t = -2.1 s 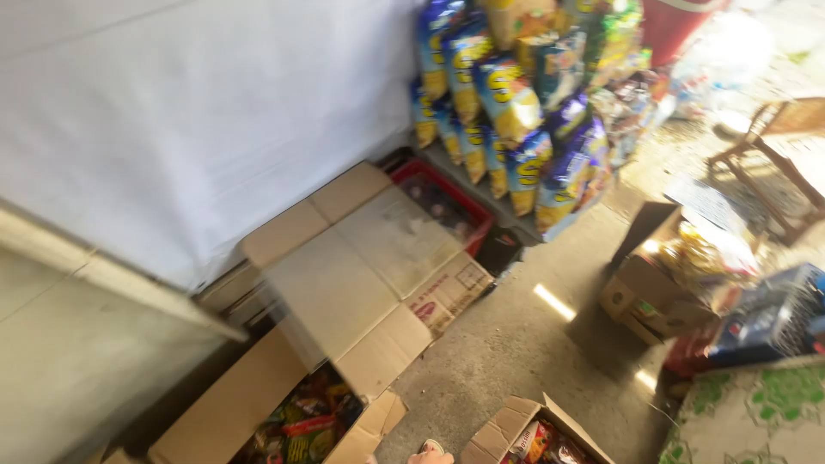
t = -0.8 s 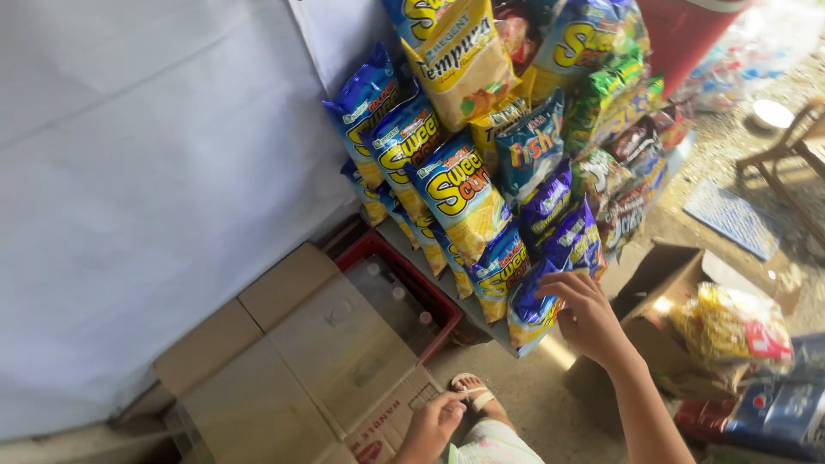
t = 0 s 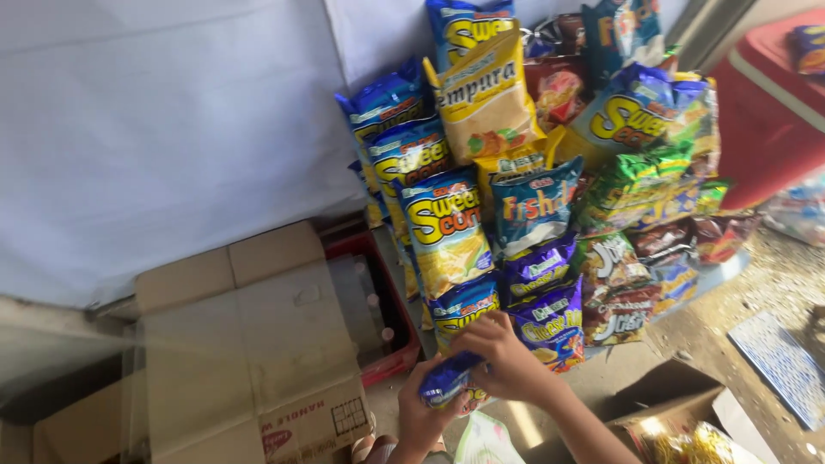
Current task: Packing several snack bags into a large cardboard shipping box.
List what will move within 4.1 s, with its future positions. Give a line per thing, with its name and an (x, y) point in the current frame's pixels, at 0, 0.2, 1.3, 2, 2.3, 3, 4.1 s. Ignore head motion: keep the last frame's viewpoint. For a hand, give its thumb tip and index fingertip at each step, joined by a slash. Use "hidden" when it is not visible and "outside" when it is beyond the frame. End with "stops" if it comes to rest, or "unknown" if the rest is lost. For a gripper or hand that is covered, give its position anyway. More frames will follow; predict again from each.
blue and yellow Sweet Corn bag: (450, 382) (447, 377) (371, 446) outside outside outside outside
blue and yellow Sweet Corn bag: (447, 232) (447, 232) (394, 295) outside outside outside outside
left hand: (467, 395)/(445, 359) (445, 377)/(435, 360) outside/(315, 363) outside outside outside outside
right hand: (480, 371)/(457, 352) (451, 325)/(444, 282) (394, 336)/(398, 321) outside outside outside outside

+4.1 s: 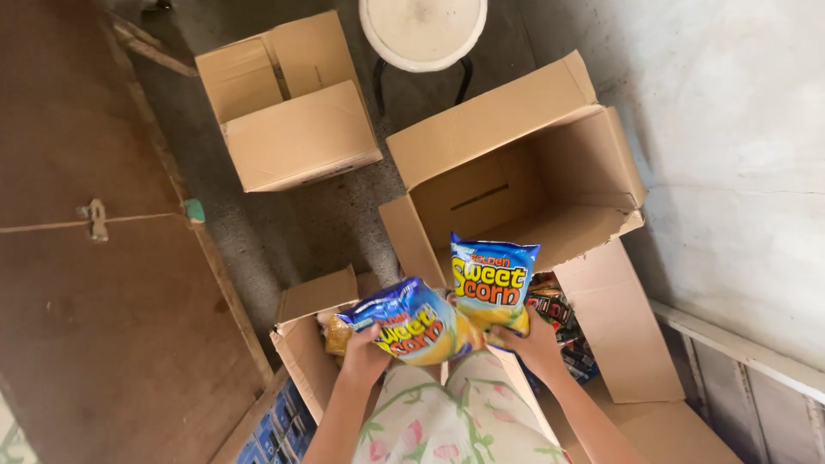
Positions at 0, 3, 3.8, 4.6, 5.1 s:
large open cardboard box: (513, 174) (513, 174) (505, 187) (603, 296) (779, 423)
blue and yellow Sweet Corn bag: (410, 325) hidden (456, 260) (454, 348) (611, 339)
blue and yellow Sweet Corn bag: (491, 286) (443, 234) (557, 244) (756, 429) outside
right hand: (495, 331)/(509, 312) (447, 240)/(448, 232) (568, 264)/(578, 261) outside outside

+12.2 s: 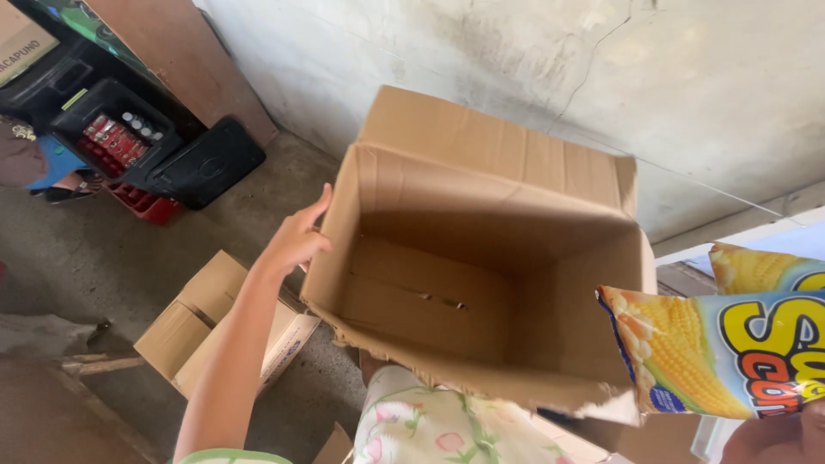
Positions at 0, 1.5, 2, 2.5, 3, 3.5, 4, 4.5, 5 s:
large open cardboard box: (480, 264) (398, 222) (398, 222) (398, 222) (398, 222) (398, 222) (398, 222) (406, 208) (400, 206)
blue and yellow Sweet Corn bag: (715, 354) (423, 255) (406, 276) (355, 206) (343, 189) (355, 211) (413, 277) (436, 310) (431, 293)
blue and yellow Sweet Corn bag: (767, 271) (375, 23) outside (379, 149) (437, 268) (414, 141) stops
left hand: (327, 247)/(326, 183) (375, 255)/(409, 221) (379, 269)/(400, 245) (319, 212)/(333, 190) (316, 197)/(320, 179) (330, 214)/(337, 194) (337, 188)/(352, 149) (299, 146)/(317, 117) (301, 142)/(318, 111)
right hand: (808, 396)/(789, 348) (474, 312)/(475, 282) (465, 276)/(504, 250) (452, 259)/(465, 237) (469, 333)/(496, 327) (425, 288)/(429, 264) (409, 285)/(431, 293) (433, 312)/(451, 327) (426, 297)/(444, 311)

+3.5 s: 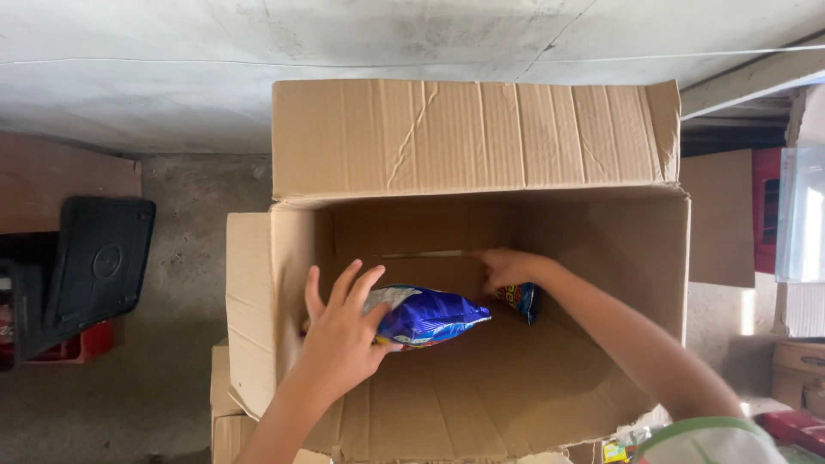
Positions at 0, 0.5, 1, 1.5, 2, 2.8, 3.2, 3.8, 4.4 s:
large open cardboard box: (467, 277) (467, 277) (467, 269) (448, 262) (649, 243) stops
blue and yellow Sweet Corn bag: (419, 318) (463, 281) (486, 280) (477, 273) (509, 294) hidden hidden hidden hidden
left hand: (398, 347)/(383, 312) (365, 292)/(350, 238) (281, 281)/(273, 228) (277, 271)/(264, 216) (357, 278)/(361, 215) (818, 404)/outside outside outside outside
right hand: (494, 296)/(472, 259) (468, 294)/(490, 285) (488, 286)/(508, 286) (479, 284)/(500, 281) (514, 289)/(520, 277) outside outside outside outside

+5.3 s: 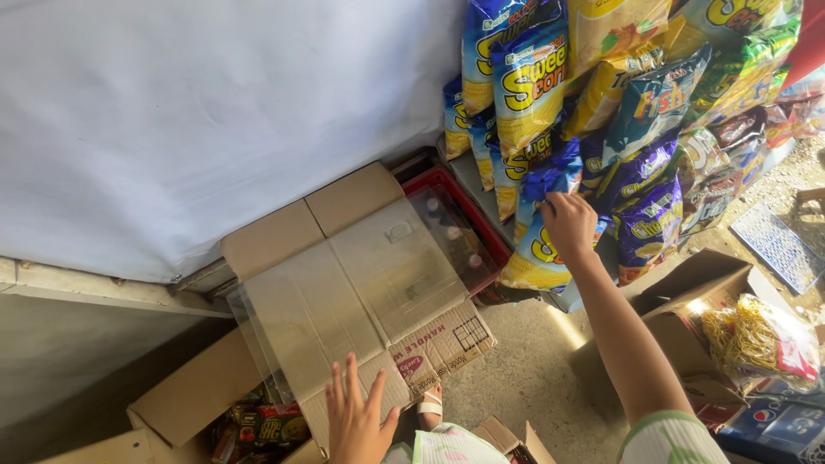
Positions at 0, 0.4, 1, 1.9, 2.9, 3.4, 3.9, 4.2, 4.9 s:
blue and yellow Sweet Corn bag: (548, 251) (494, 359) (485, 395) (331, 412) (363, 353) (477, 384) (462, 375) (459, 361) (436, 351)
blue and yellow Sweet Corn bag: (541, 193) (452, 294) (411, 365) outside (362, 461) outside (443, 458) (446, 449) (441, 433)
left hand: (397, 411)/(381, 366) (460, 376)/(431, 324) (429, 418)/(383, 346) outside outside/(315, 409) outside/(454, 417) (449, 455)/(451, 433) (442, 455)/(438, 416) (427, 449)/(425, 420)
right hand: (544, 203)/(549, 197) (476, 329)/(480, 321) (463, 404)/(470, 388) outside outside/(371, 414) outside/(487, 444) outside/(478, 446) (483, 456)/(469, 437) (466, 445)/(443, 429)

